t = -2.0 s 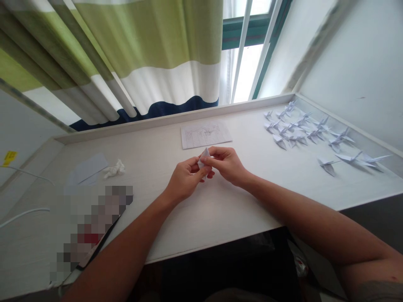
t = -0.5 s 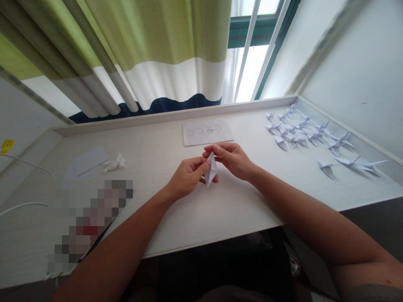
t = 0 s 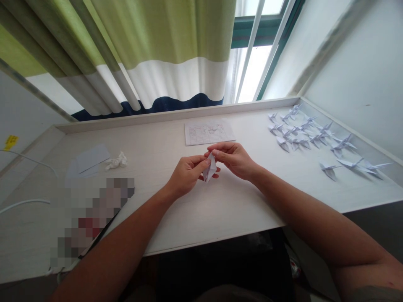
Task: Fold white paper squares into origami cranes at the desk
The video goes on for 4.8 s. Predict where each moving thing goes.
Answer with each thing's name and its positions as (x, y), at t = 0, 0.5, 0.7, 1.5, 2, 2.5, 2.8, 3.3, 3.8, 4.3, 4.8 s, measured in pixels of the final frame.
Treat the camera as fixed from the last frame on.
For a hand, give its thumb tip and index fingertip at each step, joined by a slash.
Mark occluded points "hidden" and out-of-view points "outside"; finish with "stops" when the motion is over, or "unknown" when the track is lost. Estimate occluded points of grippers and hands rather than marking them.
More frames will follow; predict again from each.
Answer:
partly folded white paper crane: (210, 167) (207, 169) (206, 170) (205, 172) (205, 169) (206, 173) (206, 171) (204, 165) (202, 161) (205, 160) (208, 164)
left hand: (215, 158)/(218, 162) (212, 161)/(214, 166) (214, 159)/(216, 166) (212, 166)/(214, 172) (215, 160)/(212, 162) (217, 162)/(208, 165) (216, 160)/(208, 164) (209, 153)/(209, 160) (202, 151)/(198, 155) (210, 159)/(202, 157) (210, 164)/(204, 158)
right hand: (213, 152)/(208, 151) (217, 156)/(211, 154) (216, 158)/(211, 157) (210, 163)/(211, 165) (210, 152)/(208, 154) (207, 159)/(210, 163) (209, 158)/(210, 162) (209, 150)/(210, 156) (202, 160)/(210, 160) (205, 157)/(207, 150) (205, 158)/(209, 163)

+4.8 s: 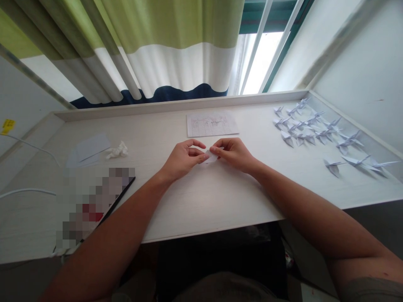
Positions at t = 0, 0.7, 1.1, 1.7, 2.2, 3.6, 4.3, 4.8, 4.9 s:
left hand: (212, 156)/(206, 149) (212, 153)/(209, 158) (214, 156)/(208, 158) (215, 163)/(209, 162) (212, 159)/(208, 160) (208, 161)/(207, 166) (208, 162)/(205, 167) (209, 164)/(207, 168) (210, 164)/(210, 166)
right hand: (207, 149)/(211, 155) (208, 149)/(211, 153) (207, 152)/(210, 156) (209, 156)/(211, 158) (210, 153)/(211, 157) (214, 162)/(216, 166) (213, 162)/(216, 166) (215, 164)/(219, 168) (215, 165)/(219, 168)

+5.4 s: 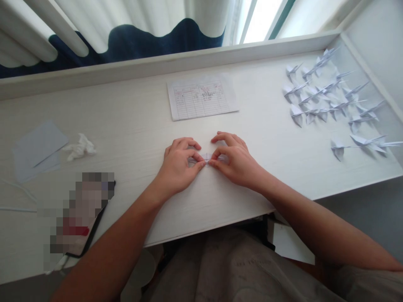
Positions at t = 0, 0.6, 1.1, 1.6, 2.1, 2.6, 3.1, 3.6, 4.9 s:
partly folded white paper crane: (207, 158) (207, 158) (205, 157) (206, 163) (207, 164) (207, 169) (207, 169) (208, 172) (209, 174)
left hand: (202, 161)/(202, 166) (202, 159)/(199, 163) (202, 161)/(200, 164) (195, 155)/(197, 156) (200, 172)/(209, 162) (210, 176)/(210, 168) (203, 178)/(209, 169) (202, 179)/(206, 169) (208, 182)/(210, 178)
right hand: (210, 161)/(213, 165) (208, 162)/(213, 164) (210, 159)/(208, 149) (221, 166)/(208, 162) (219, 170)/(205, 166) (219, 175)/(208, 174) (218, 174)/(206, 172) (218, 173)/(207, 168) (212, 178)/(211, 177)

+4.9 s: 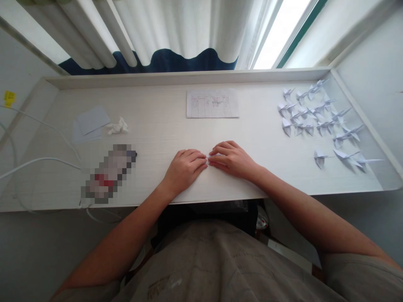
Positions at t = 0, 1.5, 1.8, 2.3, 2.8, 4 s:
left hand: (206, 165)/(208, 164) (205, 158)/(210, 158) (206, 157)/(208, 158) (205, 156)/(207, 157) (204, 159)/(207, 160) (203, 157)/(205, 155)
right hand: (210, 162)/(210, 164) (210, 158)/(211, 162) (209, 158)/(211, 161) (211, 158)/(211, 156) (209, 157)/(207, 156) (208, 159)/(204, 155)

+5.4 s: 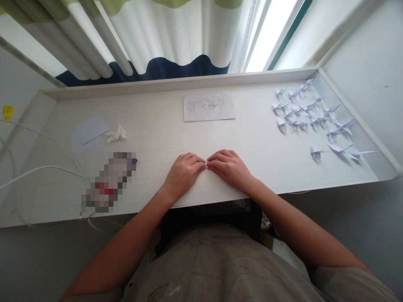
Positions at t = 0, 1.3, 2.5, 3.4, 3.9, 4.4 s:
left hand: (205, 166)/(207, 169) (204, 162)/(205, 166) (204, 161)/(205, 164) (205, 162)/(207, 163) (204, 175)/(210, 166) (198, 171)/(204, 163)

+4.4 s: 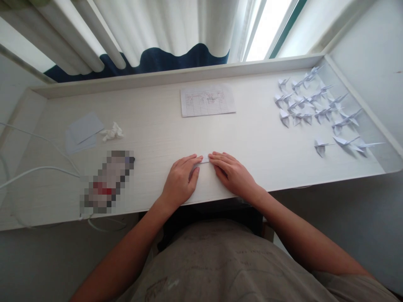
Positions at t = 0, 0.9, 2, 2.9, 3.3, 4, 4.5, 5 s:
partly folded white paper crane: (205, 159) (205, 159) (208, 170) (207, 172) (206, 171) (207, 172) (209, 178) (209, 177)
left hand: (197, 168)/(204, 160) (199, 170)/(208, 163) (203, 179)/(209, 171) (205, 178)/(208, 174) (203, 174)/(206, 172) (204, 172)/(206, 171) (204, 184)/(210, 181) (205, 179)/(206, 181)
right hand: (215, 167)/(204, 162) (217, 174)/(202, 161) (220, 172)/(208, 167) (211, 175)/(206, 176) (210, 171)/(210, 174) (209, 173)/(210, 176) (214, 181)/(210, 183) (211, 178)/(212, 181)

